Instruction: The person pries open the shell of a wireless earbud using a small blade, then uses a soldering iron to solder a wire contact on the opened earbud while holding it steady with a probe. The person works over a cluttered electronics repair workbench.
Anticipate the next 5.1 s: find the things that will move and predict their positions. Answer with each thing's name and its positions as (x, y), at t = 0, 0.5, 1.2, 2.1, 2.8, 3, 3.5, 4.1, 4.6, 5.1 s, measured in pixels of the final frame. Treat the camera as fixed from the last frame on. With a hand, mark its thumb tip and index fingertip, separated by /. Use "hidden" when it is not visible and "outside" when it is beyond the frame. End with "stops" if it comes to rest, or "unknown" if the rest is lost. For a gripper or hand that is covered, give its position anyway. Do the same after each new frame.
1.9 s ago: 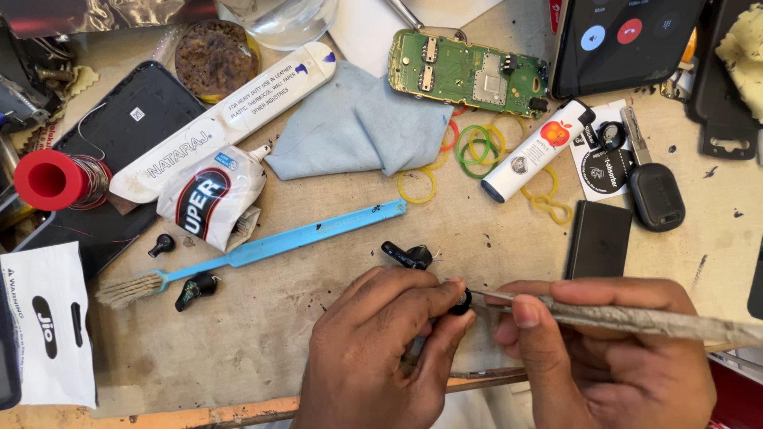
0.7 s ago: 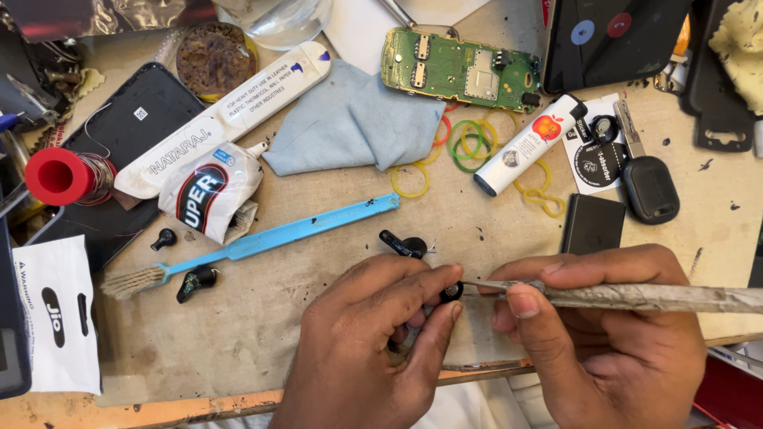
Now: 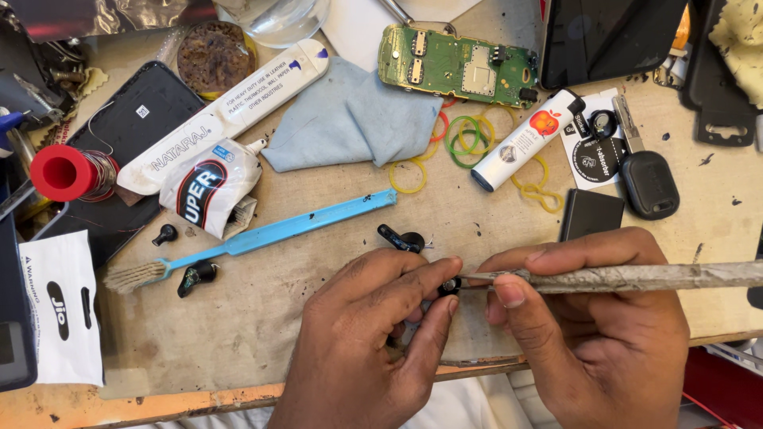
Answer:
tape-wrapped metal tweezers: (620, 279) (616, 278) (609, 246) (606, 194) (615, 228) (616, 247) (606, 194) (643, 262) (638, 309) (637, 313)
round black earbud speaker cap: (449, 285) (450, 286) (451, 285) (454, 277) (454, 277) (452, 276) (456, 274) (459, 276) (458, 281) (470, 283)
left hand: (449, 310)/(455, 265) (451, 308)/(456, 266) (454, 304)/(461, 267) (458, 298)/(465, 261) (456, 302)/(462, 257) (456, 300)/(462, 255) (459, 298)/(463, 256) (461, 300)/(468, 259) (460, 301)/(461, 263) (469, 303)/(471, 267)
right hand: (513, 286)/(553, 263) (503, 285)/(539, 264) (501, 271)/(514, 258) (496, 253)/(522, 226) (505, 261)/(539, 230) (503, 263)/(534, 235) (498, 257)/(522, 228) (547, 256)/(594, 240) (569, 299)/(612, 275) (605, 305)/(628, 284)

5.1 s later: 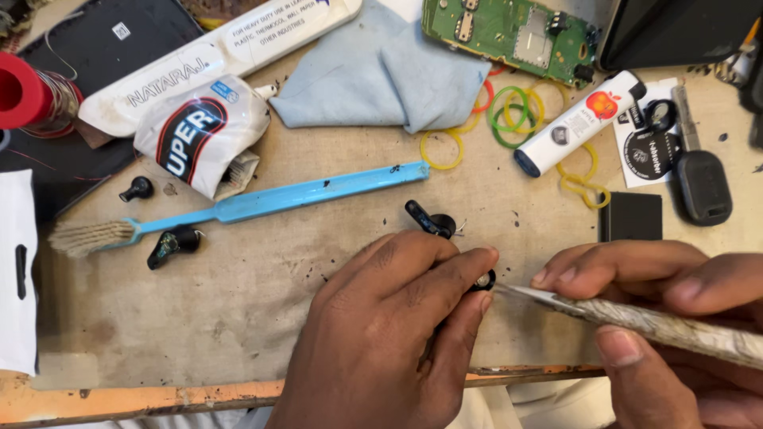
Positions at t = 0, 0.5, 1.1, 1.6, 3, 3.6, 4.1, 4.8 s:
tape-wrapped metal tweezers: (656, 325) (669, 314) (665, 328) (662, 323) (658, 326) (669, 323) (663, 344) (666, 352)
round black earbud speaker cap: (484, 280) (484, 277) (484, 275) (481, 278) (493, 288) (496, 291) stops
left hand: (480, 303)/(487, 263) (472, 303)/(481, 262) (479, 303)/(485, 250) (479, 303)/(484, 251) (488, 320)/(495, 270) stops
right hand: (619, 316)/(650, 295) (588, 302)/(657, 242) (575, 314)/(638, 292) (578, 299)/(631, 282) (600, 307)/(676, 303) (619, 302)/(693, 256) (608, 312)/(640, 297) (621, 323)/(635, 310)

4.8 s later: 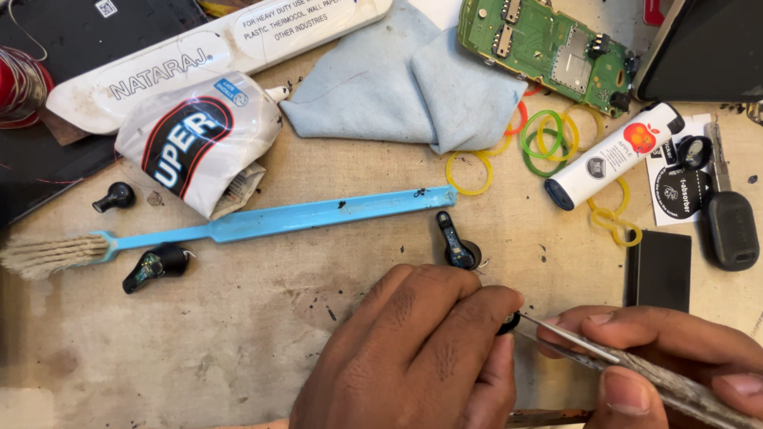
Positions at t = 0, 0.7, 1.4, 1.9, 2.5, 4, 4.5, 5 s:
tape-wrapped metal tweezers: (662, 384) (679, 341) (684, 341) (678, 339) (690, 326) (695, 302) (693, 295) (690, 250)
round black earbud speaker cap: (509, 322) (508, 313) (511, 313) (512, 308) (518, 305) (512, 302) (509, 302) (518, 297)
left hand: (496, 348)/(505, 303) (501, 342)/(506, 288) (496, 349)/(511, 287) (508, 341)/(511, 281) (512, 337)/(515, 290) (510, 330)/(512, 282) (505, 330)/(510, 283) (510, 322)/(519, 276)
right hand: (619, 352)/(631, 338) (645, 325)/(687, 292) (619, 314)/(675, 295) (607, 306)/(614, 295) (617, 303)/(617, 293) (629, 290)/(712, 264) (608, 287)/(690, 259) (612, 264)/(639, 239)

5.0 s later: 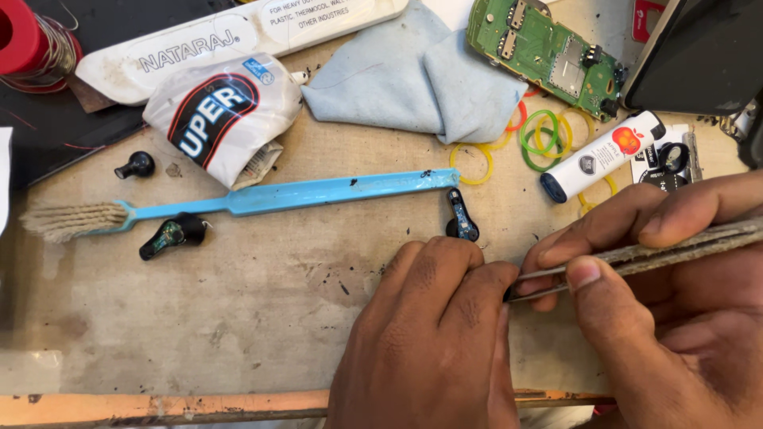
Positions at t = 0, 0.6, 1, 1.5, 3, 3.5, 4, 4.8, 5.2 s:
tape-wrapped metal tweezers: (668, 253) (680, 284) (682, 263) (674, 230) hidden hidden (674, 272) (668, 316) (690, 306)
round black earbud speaker cap: (509, 292) (507, 291) (505, 289) (506, 290) (506, 291) (505, 291) (504, 293) (496, 298) (491, 296)
left hand: (501, 316)/(511, 272) (501, 316)/(506, 274) (495, 316)/(505, 270) (496, 315)/(505, 272) (491, 318)/(505, 275) (491, 318)/(505, 274) (499, 324)/(514, 275) (500, 322)/(502, 278) (494, 321)/(497, 284)
right hand: (596, 264)/(621, 241) (578, 285)/(632, 245) (571, 278)/(615, 248) (579, 260)/(644, 204) (575, 248)/(639, 198) (579, 250)/(644, 200) (597, 275)/(640, 242) (602, 305)/(598, 288) (600, 293)/(632, 274)

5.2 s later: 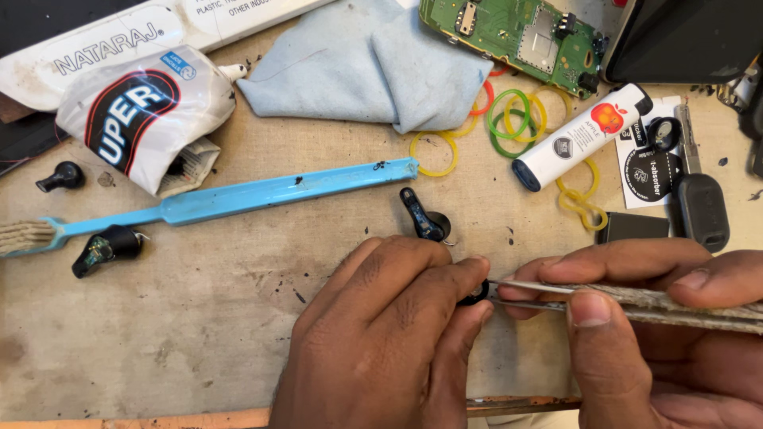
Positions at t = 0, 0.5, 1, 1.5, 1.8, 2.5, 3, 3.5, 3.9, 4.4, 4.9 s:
tape-wrapped metal tweezers: hidden hidden hidden hidden outside (754, 293) (731, 285) stops
round black earbud speaker cap: (476, 292) (481, 286) (479, 286) (484, 286) (485, 286) (467, 270) (467, 270) (467, 270) (467, 270) (473, 292) (476, 296)
opened black earbud body with stem: (424, 217) (424, 217) (424, 217) (424, 217) (424, 217) (424, 217) (457, 186) (433, 254) (444, 289) (408, 287) (411, 289)
left hand: (480, 318)/(480, 279) (479, 316)/(482, 264) (480, 305)/(483, 265) (480, 309)/(489, 263) (492, 316)/(478, 263) (425, 266)/(450, 205) (429, 211)/(453, 173) (414, 282)/(433, 236) (412, 310)/(456, 271) (402, 354)/(462, 293) (411, 350)/(452, 299)
right hand: (594, 283)/(629, 262) (578, 281)/(567, 270) (594, 269)/(661, 253) (615, 270)/(670, 243) outside/(754, 241) (703, 273)/(686, 230) (719, 320)/(681, 234) (681, 302)/(736, 267) (512, 302)/(588, 237) (488, 304)/(565, 229) (491, 311)/(573, 227)

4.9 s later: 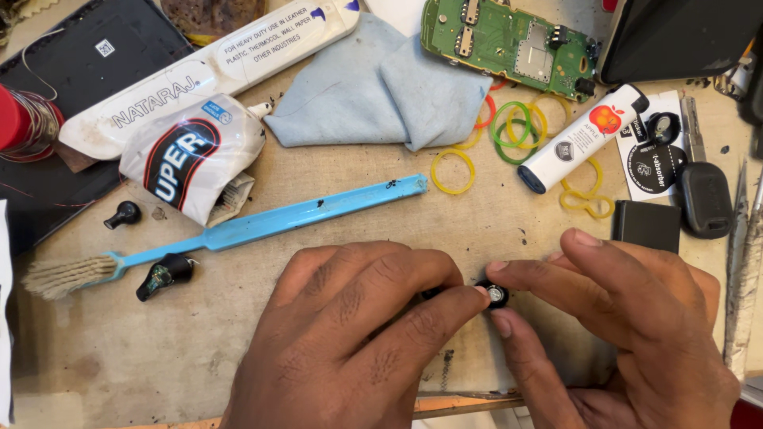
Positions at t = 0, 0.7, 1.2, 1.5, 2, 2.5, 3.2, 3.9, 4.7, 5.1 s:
tape-wrapped metal tweezers: (742, 272) (742, 272) (742, 272) (729, 232) outside (739, 309) (687, 314) (669, 330) (668, 266) (674, 270)
opened black earbud body with stem: (432, 292) (430, 285) (429, 280) (450, 285) (452, 277) (455, 277) (445, 269) (448, 271) (457, 259) (462, 253)
left hand: (436, 350)/(471, 299) (437, 345)/(473, 294) (456, 329)/(468, 285) (447, 323)/(456, 273) (448, 311)/(452, 268) (455, 305)/(455, 264) (452, 323)/(470, 274) (450, 324)/(471, 274) (443, 305)/(462, 254) (446, 300)/(460, 260)
right hand: (511, 308)/(583, 223) (509, 304)/(588, 224) (634, 315)/(741, 253) (719, 252)/outside outside (673, 279)/(657, 255) (609, 291)/(685, 258) (580, 303)/(641, 266) (579, 266)/(646, 235) (573, 265)/(637, 233)

